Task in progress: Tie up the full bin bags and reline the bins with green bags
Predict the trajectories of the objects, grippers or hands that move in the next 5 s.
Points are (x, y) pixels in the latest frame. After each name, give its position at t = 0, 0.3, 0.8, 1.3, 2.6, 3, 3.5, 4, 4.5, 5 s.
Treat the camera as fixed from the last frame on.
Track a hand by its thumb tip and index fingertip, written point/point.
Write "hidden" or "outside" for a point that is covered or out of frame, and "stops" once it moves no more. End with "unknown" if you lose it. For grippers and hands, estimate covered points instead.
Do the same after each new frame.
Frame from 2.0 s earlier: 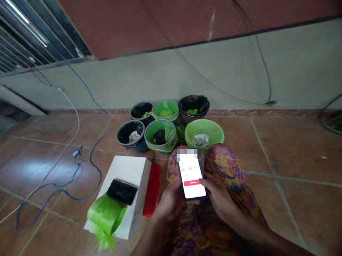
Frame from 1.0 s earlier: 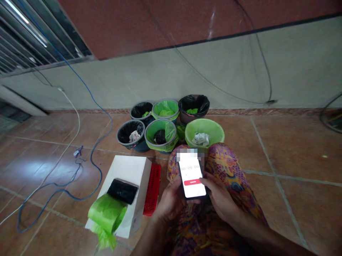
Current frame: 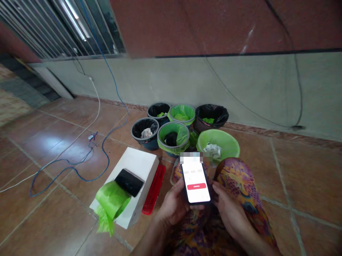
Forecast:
smartphone with lit timer screen: (195, 179) (175, 176) (159, 179) (154, 176) (162, 170) (163, 170) (163, 170) (162, 171) (160, 170) (148, 164)
left hand: (184, 179)/(197, 177) (165, 178)/(175, 172) (150, 184)/(159, 174) (146, 181)/(156, 174) (155, 173)/(163, 167) (155, 173)/(163, 168) (154, 173)/(164, 169) (154, 173)/(164, 169) (152, 173)/(160, 169) (144, 166)/(150, 164)
right hand: (213, 185)/(207, 181) (208, 182)/(204, 180) (181, 167)/(179, 165) (167, 169)/(161, 174) (174, 166)/(166, 168) (174, 166)/(165, 168) (173, 166)/(165, 168) (173, 166)/(165, 168) (170, 165)/(164, 169) unknown

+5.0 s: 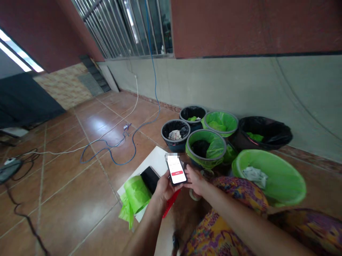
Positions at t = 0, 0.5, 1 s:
left hand: (171, 170)/(177, 170) (169, 166)/(174, 166) (162, 172)/(167, 172)

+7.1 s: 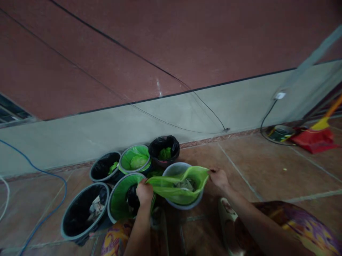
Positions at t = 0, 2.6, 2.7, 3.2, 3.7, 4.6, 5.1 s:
left hand: (147, 186)/(149, 182) (177, 166)/(178, 166) (182, 172)/(185, 171) (173, 171)/(178, 176) (171, 168)/(175, 173) (187, 179)/(185, 181) (179, 169)/(181, 176)
right hand: (209, 173)/(206, 173) (177, 163)/(179, 166) (177, 162)/(179, 166) (193, 156)/(195, 158) unknown

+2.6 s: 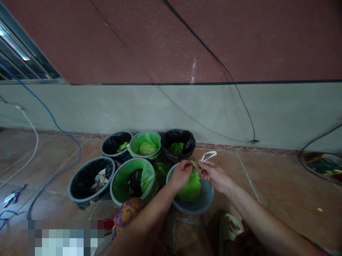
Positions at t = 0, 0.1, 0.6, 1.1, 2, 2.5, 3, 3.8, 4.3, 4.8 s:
left hand: (192, 165)/(193, 165) (196, 174)/(199, 173) (185, 169)/(189, 176) (184, 165)/(186, 172) (200, 183)/(196, 184) (193, 169)/(193, 177) (192, 181)/(198, 184) (193, 174)/(195, 176) (187, 175)/(187, 180) (188, 164)/(186, 170)
right hand: (196, 163)/(196, 167) (196, 162)/(195, 167) (214, 159)/(215, 163) unknown

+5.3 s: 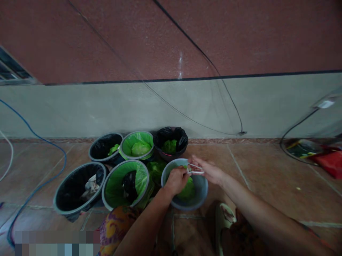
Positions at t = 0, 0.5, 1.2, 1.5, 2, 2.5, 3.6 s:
left hand: (189, 174)/(190, 179) (186, 167)/(187, 176) (187, 174)/(187, 169) (193, 174)/(194, 179) (188, 168)/(187, 169) (187, 175)/(192, 175) (179, 173)/(183, 173)
right hand: (192, 156)/(190, 162) (187, 177)/(182, 165) (190, 163)/(189, 167) (186, 162)/(183, 163) (188, 171)/(193, 178) unknown

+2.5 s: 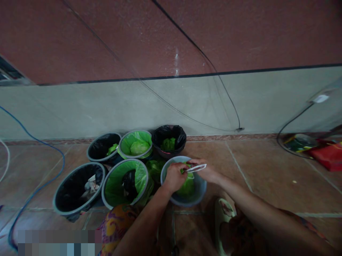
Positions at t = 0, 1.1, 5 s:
green drawstring bin bag with paper waste: (186, 183) (185, 182) (162, 140)
left hand: (185, 173)/(190, 172) (178, 171)/(182, 170) unknown

